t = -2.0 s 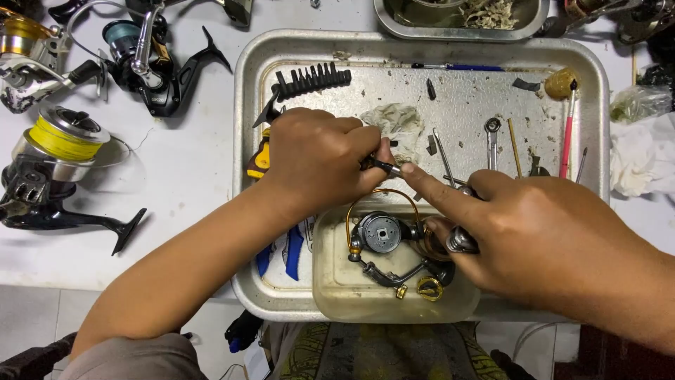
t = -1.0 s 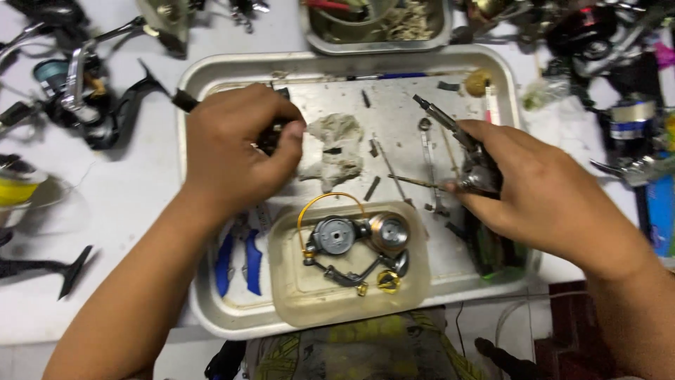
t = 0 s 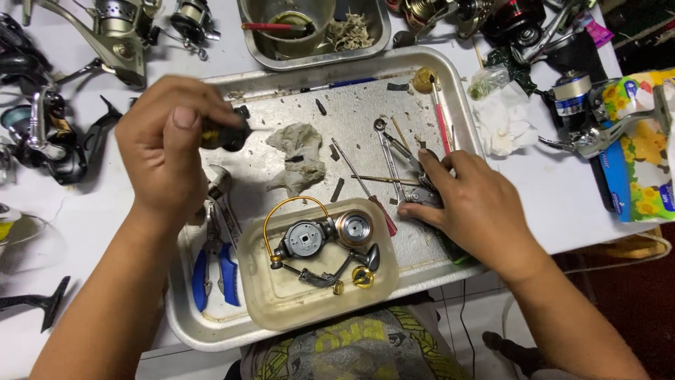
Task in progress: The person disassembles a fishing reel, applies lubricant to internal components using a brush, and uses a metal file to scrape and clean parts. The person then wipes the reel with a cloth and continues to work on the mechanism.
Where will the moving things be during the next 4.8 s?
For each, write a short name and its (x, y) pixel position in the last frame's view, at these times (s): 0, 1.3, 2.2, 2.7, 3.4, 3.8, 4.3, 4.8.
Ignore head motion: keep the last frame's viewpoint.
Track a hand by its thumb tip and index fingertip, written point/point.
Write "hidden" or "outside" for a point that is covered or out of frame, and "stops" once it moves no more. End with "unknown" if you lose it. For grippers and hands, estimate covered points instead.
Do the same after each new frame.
black and gold fishing reel body: (221, 134) (251, 85) (289, 124) stops
red-handled screwdriver: (367, 192) (541, 105) (444, 79) (440, 126) (439, 100) (436, 85) (446, 70) (444, 95)
silver folding multitool: (424, 185) (400, 187) stops
left hand: (187, 108)/(234, 122) (234, 95)/(275, 73) (297, 129)/(310, 114) (298, 126)/(310, 115) (299, 126)/(310, 113) (308, 125)/(311, 111) (301, 127)/(315, 113) (300, 129)/(315, 115)
right hand: (403, 217)/(423, 152) (433, 53)/(459, 48) (347, 109)/(370, 87) (343, 125)/(364, 116) (346, 118)/(364, 107) (345, 114)/(364, 99) (355, 101)/(376, 92) (349, 116)/(372, 107)

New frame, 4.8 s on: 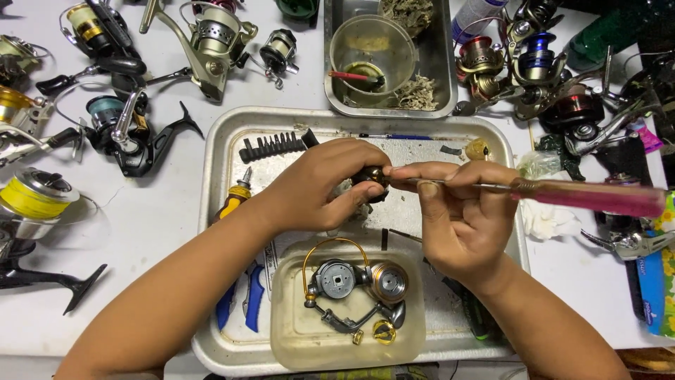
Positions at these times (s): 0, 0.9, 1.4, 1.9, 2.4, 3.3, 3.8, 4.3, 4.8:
black and gold fishing reel body: (370, 179) (372, 176) (377, 145) (367, 135) (360, 135) (357, 130) (369, 138) (378, 158) (378, 162)
red-handled screwdriver: (522, 189) (513, 164) (563, 111) (551, 110) (550, 117) (547, 121) (551, 126) (546, 157) (538, 165)
left hand: (378, 189)/(389, 175) (383, 188)/(388, 166) (361, 137)/(390, 116) (349, 127)/(373, 106) (345, 120)/(369, 106) (341, 118)/(361, 105) (359, 127)/(379, 110) (383, 164)/(397, 144) (383, 169)/(397, 153)
right hand: (426, 187)/(455, 188) (423, 177)/(447, 174) (480, 127)/(503, 122) (472, 128)/(495, 118) (465, 134)/(491, 120) (466, 137)/(487, 121) (466, 141)/(488, 120) (452, 156)/(479, 150) (441, 162)/(469, 163)

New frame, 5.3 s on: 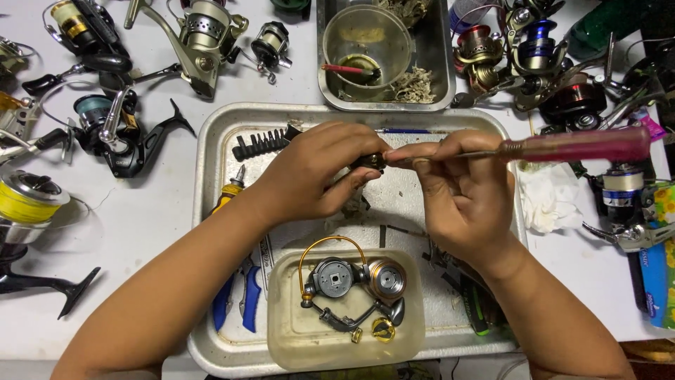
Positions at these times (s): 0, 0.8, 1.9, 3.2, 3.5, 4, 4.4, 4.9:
black and gold fishing reel body: (368, 164) (369, 172) (367, 172) (363, 177) (363, 176) (362, 172) (371, 173) (369, 172)
red-handled screwdriver: (508, 151) (524, 129) (515, 137) (507, 168) (494, 149) (490, 182) (541, 149) (533, 166)
left hand: (374, 173)/(385, 151) (378, 181)/(386, 162) (382, 185)/(386, 166) (381, 190)/(383, 170) (381, 190)/(383, 169) (379, 185)/(383, 165) (383, 186)/(391, 163) (382, 189)/(388, 167)
right hand: (419, 167)/(441, 158) (431, 157)/(449, 153) (424, 164)/(440, 157) (410, 181)/(432, 176) (407, 177)/(427, 167) (405, 185)/(411, 176) (436, 165)/(460, 159) (428, 172)/(455, 168)

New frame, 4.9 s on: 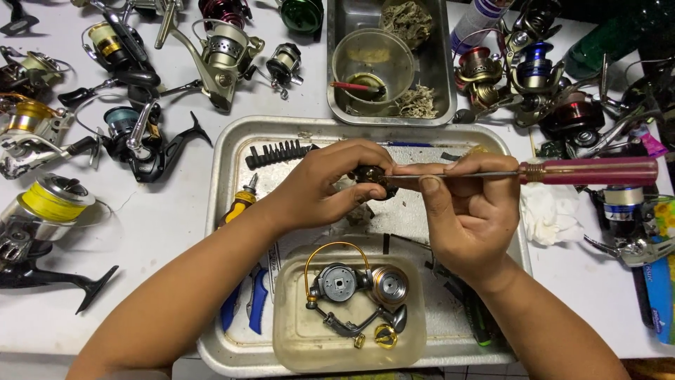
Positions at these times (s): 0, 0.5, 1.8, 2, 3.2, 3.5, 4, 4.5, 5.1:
black and gold fishing reel body: (372, 178) (369, 177) (349, 129) (342, 119) (334, 120) (335, 119) (339, 121) (350, 137) (360, 141)
red-handled screwdriver: (524, 173) (512, 187) (633, 102) (613, 70) (567, 193) (549, 189) (508, 199) (445, 189) (457, 188)
left hand: (384, 194)/(390, 174) (383, 192)/(389, 170) (331, 114)/(355, 107) (321, 106)/(344, 83) (310, 107)/(339, 89) (312, 111)/(342, 89) (316, 112)/(350, 92) (329, 128)/(365, 88) (332, 139)/(376, 88)
right hand: (428, 179)/(453, 175) (414, 183)/(441, 181) (572, 117)/(580, 91) (583, 137)/(556, 124) (558, 190)/(540, 168) (543, 185)/(522, 167) (487, 199)/(474, 181) (413, 186)/(404, 163) (423, 181)/(416, 175)

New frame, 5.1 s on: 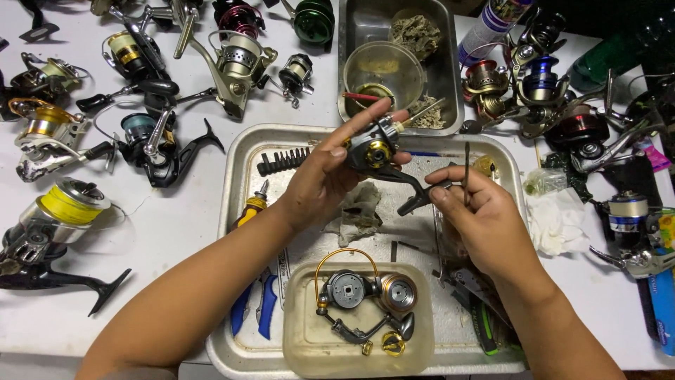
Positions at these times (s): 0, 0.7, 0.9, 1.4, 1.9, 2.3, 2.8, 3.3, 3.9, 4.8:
black and gold fishing reel body: (373, 151) (378, 154) (381, 154) (398, 169) (393, 177) (395, 179) (397, 183) (394, 180) (375, 158) (369, 161)
red-handled screwdriver: (466, 198) (457, 197) (456, 198) (441, 208) (462, 216) (462, 217) (465, 216) (486, 193) outside outside
left hand: (349, 151)/(389, 101) (344, 156)/(389, 102) (353, 158)/(387, 102) (391, 198)/(409, 140) (395, 198)/(413, 152) (391, 205)/(416, 155) (392, 209)/(418, 158) (398, 203)/(417, 158) (363, 169)/(386, 138) (357, 161)/(380, 146)
right hand: (433, 191)/(426, 185) (434, 193)/(424, 186) (434, 190)/(423, 186) (421, 198)/(409, 175) (426, 205)/(422, 179) (422, 207)/(418, 183) (425, 206)/(420, 183) (461, 194)/(452, 160) outside outside

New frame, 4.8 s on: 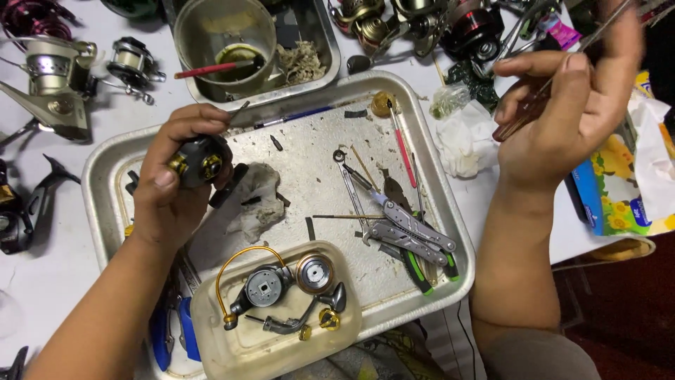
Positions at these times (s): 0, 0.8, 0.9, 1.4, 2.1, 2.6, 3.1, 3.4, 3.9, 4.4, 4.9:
black and gold fishing reel body: (202, 160) (232, 184) (236, 189) (239, 183) outside (28, 41) (84, 88) (99, 88) (100, 89) (107, 90) (133, 103)
red-handled screwdriver: (554, 82) (524, 103) (519, 105) (554, 79) (361, 158) (257, 200) (249, 181) stops
left hand: (175, 170)/(219, 135) (212, 221)/(255, 191) (234, 239)/(263, 206) (244, 231)/(263, 206) outside outside (48, 119)/(93, 68) (64, 115)/(111, 74) (64, 115)/(123, 75) (77, 113)/(126, 70) (159, 94)/(167, 96)
right hand: (580, 60)/outside (559, 82)/(592, 14) (561, 89)/(567, 31) (594, 94)/(550, 88) (468, 65)/(465, 107) (284, 207)/(309, 198) (290, 51)/(294, 36) (286, 41)/(307, 50) (295, 40)/(292, 17) (312, 21)/(308, 1) (327, 9)/outside

